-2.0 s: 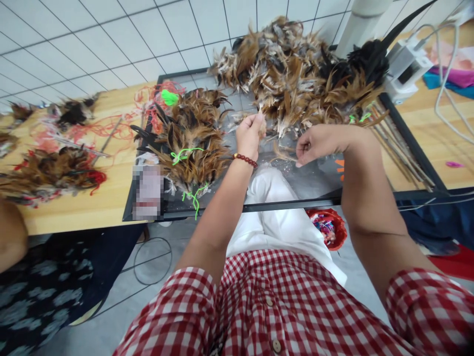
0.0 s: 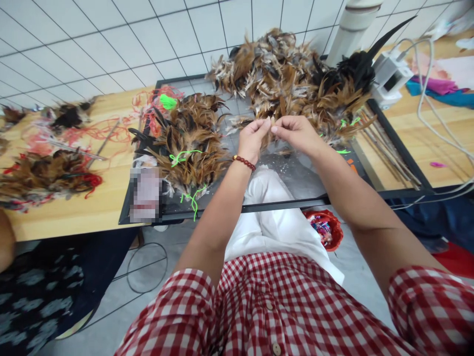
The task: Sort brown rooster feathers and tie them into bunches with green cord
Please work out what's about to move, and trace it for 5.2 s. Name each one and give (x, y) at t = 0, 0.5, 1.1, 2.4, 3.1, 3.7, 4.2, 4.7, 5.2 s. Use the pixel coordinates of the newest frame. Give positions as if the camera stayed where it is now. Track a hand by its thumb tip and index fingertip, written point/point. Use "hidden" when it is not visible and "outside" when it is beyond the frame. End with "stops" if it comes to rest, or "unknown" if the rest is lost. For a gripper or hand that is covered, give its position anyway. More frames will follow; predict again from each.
small bunch of brown feathers: (267, 133) (268, 135) (262, 131) hidden (265, 132) (271, 142) (263, 139) (265, 137) (270, 142)
brown feather with pale base: hidden hidden hidden (284, 140) (271, 144) hidden hidden hidden hidden
right hand: (263, 130)/(276, 137) (267, 125)/(273, 125) (277, 124)/(274, 123) (277, 113)/(285, 118) (273, 119)/(279, 124) (271, 121)/(276, 123) (267, 137)/(273, 135) (272, 127)/(277, 130) (273, 119)/(276, 122)

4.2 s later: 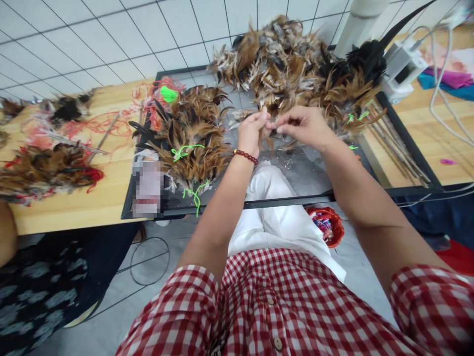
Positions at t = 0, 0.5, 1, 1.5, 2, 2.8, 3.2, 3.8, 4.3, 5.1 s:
left hand: (269, 105)/(268, 117) (272, 107)/(270, 116) (287, 115)/(283, 124) (282, 110)/(281, 120) (287, 117)/(284, 125) (273, 107)/(274, 116) (276, 114)/(277, 121) (272, 112)/(277, 117) (278, 109)/(276, 118) (287, 112)/(282, 124)
right hand: (272, 131)/(277, 129) (278, 120)/(282, 124) (278, 112)/(281, 115) (281, 112)/(276, 112) (276, 117)/(282, 117) (276, 141)/(281, 133) (286, 111)/(282, 115) (277, 127)/(275, 131) (275, 118)/(277, 119) (282, 111)/(283, 118)

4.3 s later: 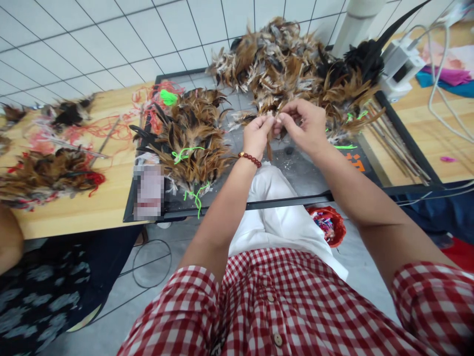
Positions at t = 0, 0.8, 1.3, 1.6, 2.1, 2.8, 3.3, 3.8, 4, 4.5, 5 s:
small bunch of brown feathers: (270, 136) (271, 139) (263, 136) (267, 135) (247, 129) (261, 131) (269, 134) stops
left hand: (278, 110)/(275, 118) (286, 113)/(282, 125) (266, 105)/(266, 114) (269, 107)/(271, 111) (239, 107)/(247, 111) (266, 107)/(265, 116) (278, 113)/(273, 122) (283, 113)/(278, 125) (285, 114)/(282, 126) (282, 110)/(280, 123) (284, 114)/(278, 127)
right hand: (274, 119)/(277, 120) (281, 111)/(282, 118) (277, 125)/(281, 129) (269, 120)/(282, 113) (273, 124)/(276, 114) (273, 126)/(278, 127) (273, 112)/(280, 117) (271, 118)/(280, 121) (276, 111)/(279, 109) (275, 115)/(274, 112) (276, 116)/(276, 119)

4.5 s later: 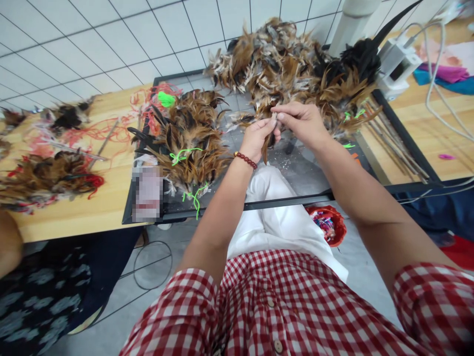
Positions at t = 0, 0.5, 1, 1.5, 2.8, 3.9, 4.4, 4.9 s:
small bunch of brown feathers: (268, 138) (269, 136) (267, 133) (251, 130) (260, 139) (255, 133) (252, 133) (257, 130)
brown feather with white fluff: hidden hidden hidden hidden hidden hidden (273, 128) (280, 115)
left hand: (279, 110)/(277, 123) (281, 113)/(276, 127) (275, 110)/(271, 122) (248, 107)/(253, 116) (261, 113)/(262, 122) (252, 110)/(257, 117) (246, 108)/(252, 114) (253, 102)/(257, 112)
right hand: (272, 115)/(271, 112) (272, 116)/(273, 118) (274, 112)/(276, 119) (269, 128)/(272, 132) (266, 129)/(270, 128) (277, 117)/(274, 118) (274, 124)/(273, 126) (291, 98)/(291, 99)

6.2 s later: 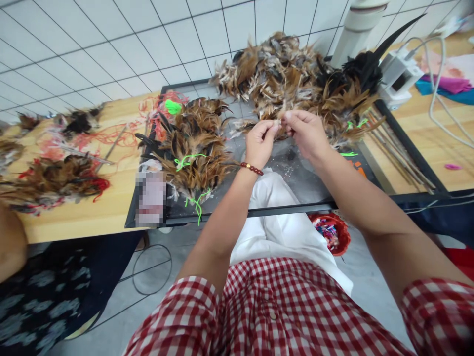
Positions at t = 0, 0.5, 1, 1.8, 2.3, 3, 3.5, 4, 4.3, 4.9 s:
small bunch of brown feathers: (273, 135) (265, 136) (269, 138) (273, 138) (271, 140) (276, 145) (257, 133) (267, 136) stops
brown feather with white fluff: (285, 121) (276, 127) hidden hidden hidden hidden hidden hidden hidden hidden
left hand: (281, 122)/(277, 129) (264, 119)/(268, 120) (274, 117)/(273, 122) (282, 121)/(277, 132) (276, 115)/(274, 131) (288, 124)/(285, 138) (254, 112)/(258, 122) (272, 117)/(272, 123) (275, 117)/(276, 123) (274, 115)/(273, 128)
right hand: (284, 112)/(282, 122) (278, 116)/(282, 129) (269, 125)/(280, 136) (280, 116)/(281, 124) (280, 126)/(291, 131) (273, 123)/(283, 130) (274, 133)/(274, 133) (268, 125)/(276, 136) (264, 128)/(276, 141) (272, 133)/(264, 114)

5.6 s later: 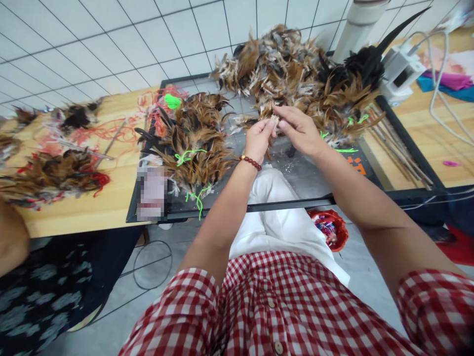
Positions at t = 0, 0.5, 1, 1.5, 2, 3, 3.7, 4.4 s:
small bunch of brown feathers: (272, 133) (275, 137) (250, 128) (268, 133) (265, 131) (270, 132) (263, 131) (266, 130)
left hand: (278, 114)/(276, 127) (289, 116)/(281, 131) (247, 110)/(253, 118) (270, 114)/(272, 116) (265, 110)/(267, 117) (268, 111)/(271, 118) (261, 110)/(265, 117) (267, 115)/(269, 118)
right hand: (275, 124)/(266, 111) (283, 115)/(282, 121) (283, 123)/(280, 126) (268, 121)/(276, 133) (263, 126)/(274, 134) (271, 118)/(280, 125) (266, 126)/(277, 134) (274, 116)/(290, 111)

